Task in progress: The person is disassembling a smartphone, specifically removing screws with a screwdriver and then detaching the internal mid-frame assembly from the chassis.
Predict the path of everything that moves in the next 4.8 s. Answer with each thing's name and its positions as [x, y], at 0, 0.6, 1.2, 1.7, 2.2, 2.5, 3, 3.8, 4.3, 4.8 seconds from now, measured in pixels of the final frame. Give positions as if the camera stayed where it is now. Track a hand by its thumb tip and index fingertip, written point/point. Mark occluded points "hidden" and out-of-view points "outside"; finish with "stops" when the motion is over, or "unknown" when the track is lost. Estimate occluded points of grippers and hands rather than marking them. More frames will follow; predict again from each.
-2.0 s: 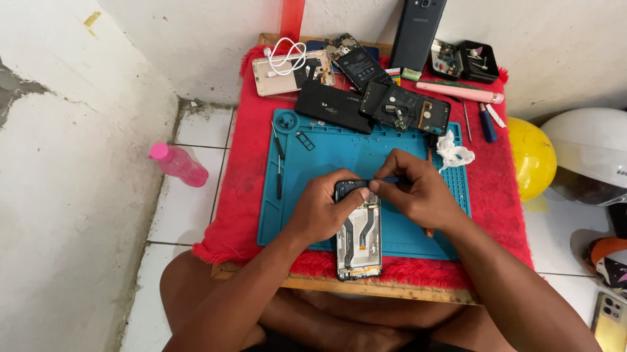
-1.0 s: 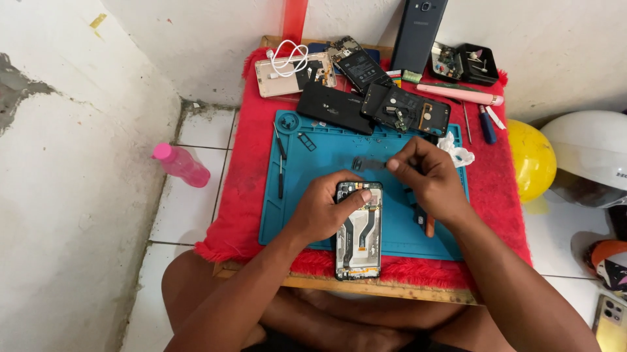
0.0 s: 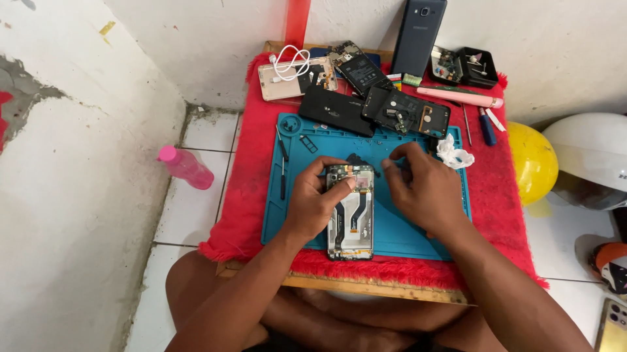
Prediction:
opened smartphone chassis: [351, 212] [354, 211] [354, 213] [354, 216] [354, 217] [354, 217] [354, 219] [355, 221] [357, 224] [352, 226]
blue pry tool: [400, 163] [393, 174] [402, 162] [375, 175] [375, 180] [376, 179] [375, 179] [374, 178] [389, 176] hidden
left hand: [355, 180]/[352, 169] [354, 188]/[361, 155] [358, 182]/[358, 170] [351, 181]/[360, 173] [352, 182]/[361, 176] [352, 182]/[361, 177] [353, 182]/[363, 181] [352, 184]/[364, 184] [357, 186]/[366, 185] [353, 185]/[362, 189]
right hand: [390, 162]/[395, 159] [377, 174]/[374, 172] [397, 161]/[401, 138] [368, 173]/[360, 167] [369, 173]/[360, 173] [370, 174]/[360, 174] [362, 177]/[360, 188] [362, 175]/[359, 176] [365, 179]/[367, 175] [371, 154]/[376, 152]

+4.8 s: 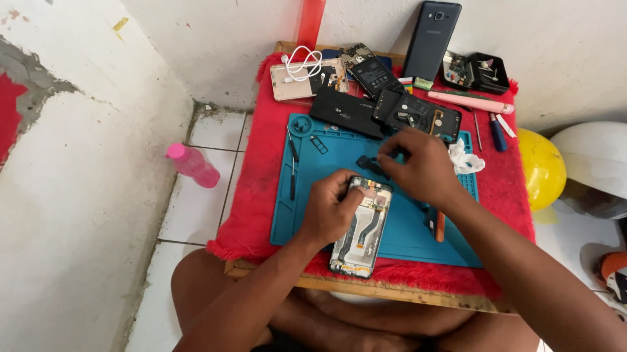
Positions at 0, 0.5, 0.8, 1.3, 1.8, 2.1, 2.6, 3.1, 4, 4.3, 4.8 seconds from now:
opened smartphone chassis: [361, 228] [360, 229] [362, 216] stops
small camera module: [378, 156] [337, 156] [345, 150] stops
left hand: [363, 187]/[371, 191] [365, 190]/[372, 189] [357, 180]/[364, 171] [348, 178]/[361, 160] [352, 180]/[367, 168] [354, 181]/[367, 170] [352, 180]/[365, 170] [352, 179]/[365, 169] [352, 179]/[365, 166] [355, 185]/[364, 162] [358, 189]/[366, 165]
right hand: [380, 156]/[385, 155] [351, 147]/[350, 146] [368, 143]/[365, 141] [371, 175]/[362, 176] [368, 177]/[364, 181] [365, 176]/[366, 177] [362, 178]/[365, 177] [362, 178]/[367, 177] [367, 176]/[367, 177] [363, 178]/[368, 176] [391, 157]/[394, 154]

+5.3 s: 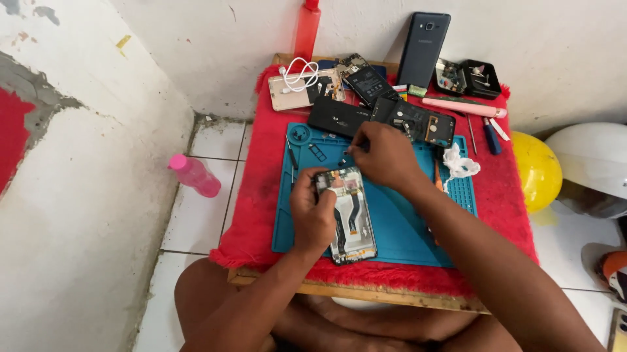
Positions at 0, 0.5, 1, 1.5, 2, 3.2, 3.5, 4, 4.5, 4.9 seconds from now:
opened smartphone chassis: [346, 215] [355, 227] [360, 216] [359, 216] [359, 216] [360, 217] [361, 218] [360, 218] [358, 216] [360, 208]
blue pry tool: hidden hidden [403, 168] [401, 170] [400, 181] [396, 185] [393, 188] [394, 191] [405, 181] [410, 161]
left hand: [330, 194]/[336, 173] [346, 204]/[354, 188] [349, 194]/[350, 178] [348, 192]/[349, 179] [350, 187]/[349, 179] [350, 190]/[350, 179] [353, 191]/[353, 176] [351, 190]/[351, 175] [350, 189]/[350, 175] [346, 185]/[341, 176]
right hand: [354, 151]/[357, 147] [357, 141]/[368, 140] [393, 170]/[390, 162] [393, 170]/[383, 170] [381, 185]/[376, 184] [380, 189]/[375, 190] [379, 192]/[375, 192] [381, 195]/[374, 194] [391, 186]/[387, 182] [401, 168]/[394, 163]

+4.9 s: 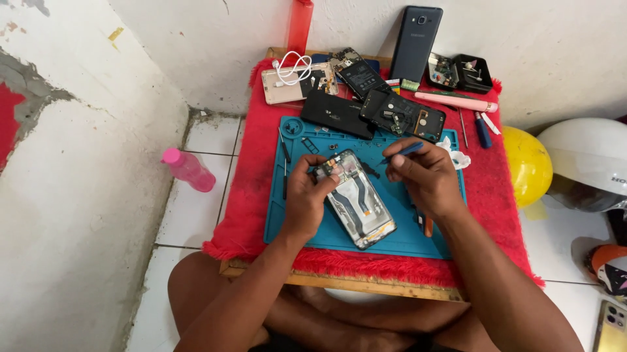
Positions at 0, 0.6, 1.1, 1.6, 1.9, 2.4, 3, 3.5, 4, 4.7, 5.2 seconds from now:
opened smartphone chassis: [354, 198] [366, 179] [379, 180] [326, 152] [316, 150] [320, 152] stops
blue pry tool: [404, 152] [409, 151] [447, 131] [411, 158] [375, 172] [374, 174] [365, 178] stops
left hand: [339, 175]/[335, 166] [348, 183]/[333, 172] [366, 198]/[362, 188] [349, 176]/[338, 154] [344, 173]/[330, 150] [350, 176]/[339, 153] [347, 181]/[339, 158] [349, 181]/[340, 158] [348, 181]/[340, 158] [348, 181]/[340, 162] [349, 180]/[341, 163]
right hand: [394, 159]/[388, 153] [395, 154]/[386, 147] [428, 129]/[425, 122] [395, 157]/[402, 147] [368, 177]/[367, 167] [364, 175]/[363, 170] [361, 177]/[369, 189] [369, 172]/[373, 189] [367, 175]/[376, 193] [371, 175]/[373, 190] [369, 175]/[375, 188]

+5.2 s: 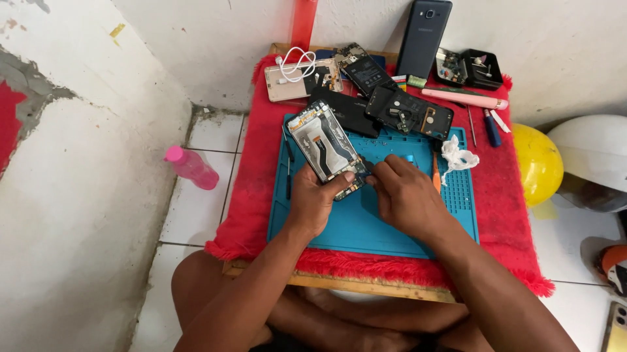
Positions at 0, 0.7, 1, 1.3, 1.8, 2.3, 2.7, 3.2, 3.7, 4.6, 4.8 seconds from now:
blue pry tool: [366, 174] [366, 175] [364, 174] [363, 175] [363, 175] [366, 174] [365, 174] [381, 172] [375, 172] [377, 177] [377, 179]
right hand: [372, 172]/[378, 186] [368, 175]/[378, 186] [369, 170]/[379, 192] [366, 172]/[377, 187] [366, 173]/[378, 187] [368, 173]/[379, 188] [370, 172]/[382, 193] [377, 169]/[374, 173] [375, 170]/[371, 169] [371, 172]/[377, 182] [370, 174]/[376, 184]

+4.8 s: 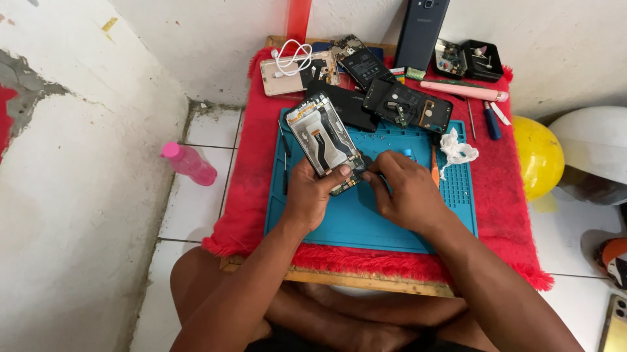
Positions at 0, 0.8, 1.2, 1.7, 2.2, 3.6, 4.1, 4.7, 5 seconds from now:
left hand: [351, 169]/[343, 156] [351, 170]/[344, 157] [352, 171]/[346, 156] [352, 170]/[344, 155] [353, 170]/[346, 154] [349, 161]/[342, 155] [349, 158]/[344, 160] [340, 148]/[339, 153] [331, 140]/[346, 154]
right hand: [367, 169]/[374, 178] [367, 168]/[373, 176] [369, 169]/[374, 176] [368, 167]/[376, 174] [368, 169]/[377, 178] [365, 167]/[373, 175] [365, 168]/[375, 176] [369, 169]/[370, 171] [372, 167]/[365, 168]

